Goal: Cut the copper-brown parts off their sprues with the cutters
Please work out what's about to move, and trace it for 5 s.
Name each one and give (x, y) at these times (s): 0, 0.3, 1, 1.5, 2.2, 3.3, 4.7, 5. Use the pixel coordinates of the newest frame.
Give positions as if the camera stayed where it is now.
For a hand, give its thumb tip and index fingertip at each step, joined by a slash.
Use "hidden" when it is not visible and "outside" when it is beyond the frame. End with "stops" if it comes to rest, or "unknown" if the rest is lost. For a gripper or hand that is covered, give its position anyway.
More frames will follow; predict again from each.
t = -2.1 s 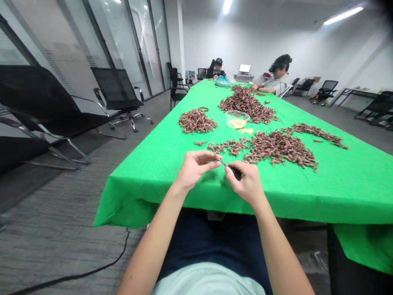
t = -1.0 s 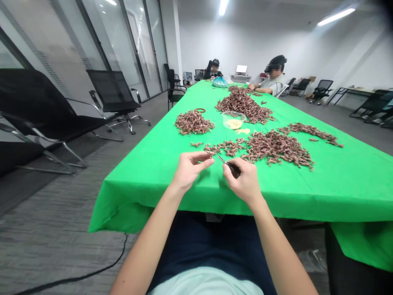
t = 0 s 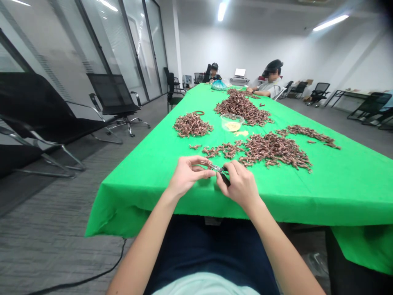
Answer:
black-handled cutters: (223, 175) (224, 175) (228, 170) (229, 168) (225, 145) (222, 156) (225, 149) (225, 150)
copper-brown part on sprue: (209, 166) (210, 166) (194, 121) hidden hidden hidden hidden hidden
copper-brown part on sprue: (195, 147) (195, 147) (195, 147) (195, 146) (201, 141) (205, 151) (209, 139) (209, 142)
left hand: (216, 176)/(210, 165) (217, 175)/(213, 165) (203, 129)/(197, 120) (200, 148)/(196, 146) (210, 148)/(209, 144) (209, 162)/(211, 154) (211, 144)/(216, 131) (211, 144)/(214, 135)
right hand: (219, 174)/(223, 172) (219, 174)/(223, 172) (222, 169)/(226, 172) (223, 168)/(227, 168) (219, 147)/(224, 148) (215, 158)/(218, 153) (219, 150)/(221, 152) (218, 150)/(221, 153)

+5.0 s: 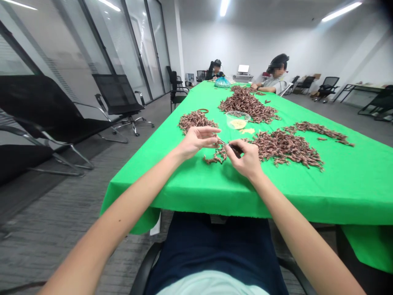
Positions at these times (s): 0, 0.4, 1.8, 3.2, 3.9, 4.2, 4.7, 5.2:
left hand: (218, 142)/(221, 132) (219, 143)/(222, 133) (219, 141)/(220, 131) (219, 148)/(222, 137) (218, 144)/(222, 136) (218, 144)/(221, 136) (218, 145)/(222, 139) (218, 146)/(222, 141)

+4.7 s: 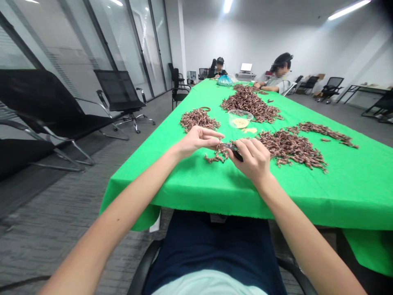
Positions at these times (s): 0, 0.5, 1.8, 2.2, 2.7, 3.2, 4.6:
left hand: (220, 143)/(224, 137) (221, 145)/(224, 140) (222, 151)/(226, 137) (221, 152)/(223, 138) (221, 153)/(221, 140) (222, 155)/(221, 141) (222, 147)/(220, 138)

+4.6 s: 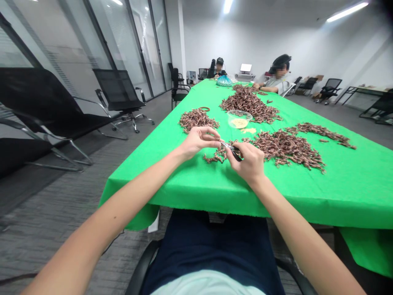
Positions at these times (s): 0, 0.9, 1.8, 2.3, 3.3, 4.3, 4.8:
copper-brown part on sprue: (220, 142) (220, 142) (220, 142) (220, 143) (219, 142) (202, 141) (204, 116)
left hand: (221, 147)/(219, 138) (221, 140)/(220, 138) (220, 139)/(220, 139) (219, 140)/(220, 139) (219, 139)/(219, 138) (205, 135)/(207, 136) (207, 116)/(203, 119)

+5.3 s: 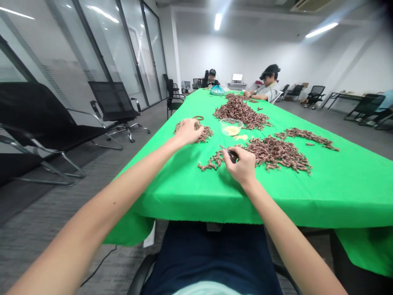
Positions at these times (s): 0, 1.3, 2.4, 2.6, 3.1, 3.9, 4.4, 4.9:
black-handled cutters: (231, 154) (229, 157) (225, 159) (225, 160) (228, 158) (225, 159) stops
copper-brown part on sprue: hidden (205, 148) (209, 154) (209, 153) (209, 152) (211, 153) stops
left hand: (205, 129)/(202, 131) (206, 151)/(207, 146) (211, 157)/(210, 153) (210, 156)/(209, 153) (211, 153)/(210, 151) (212, 153)/(214, 153) (211, 156)/(213, 157) (211, 156)/(213, 157)
right hand: (224, 153)/(226, 154) (221, 154)/(226, 160) (217, 159)/(222, 161) (217, 159)/(222, 161) (220, 157)/(225, 158) (221, 158)/(226, 156) (220, 161)/(225, 158) (219, 161)/(224, 158)

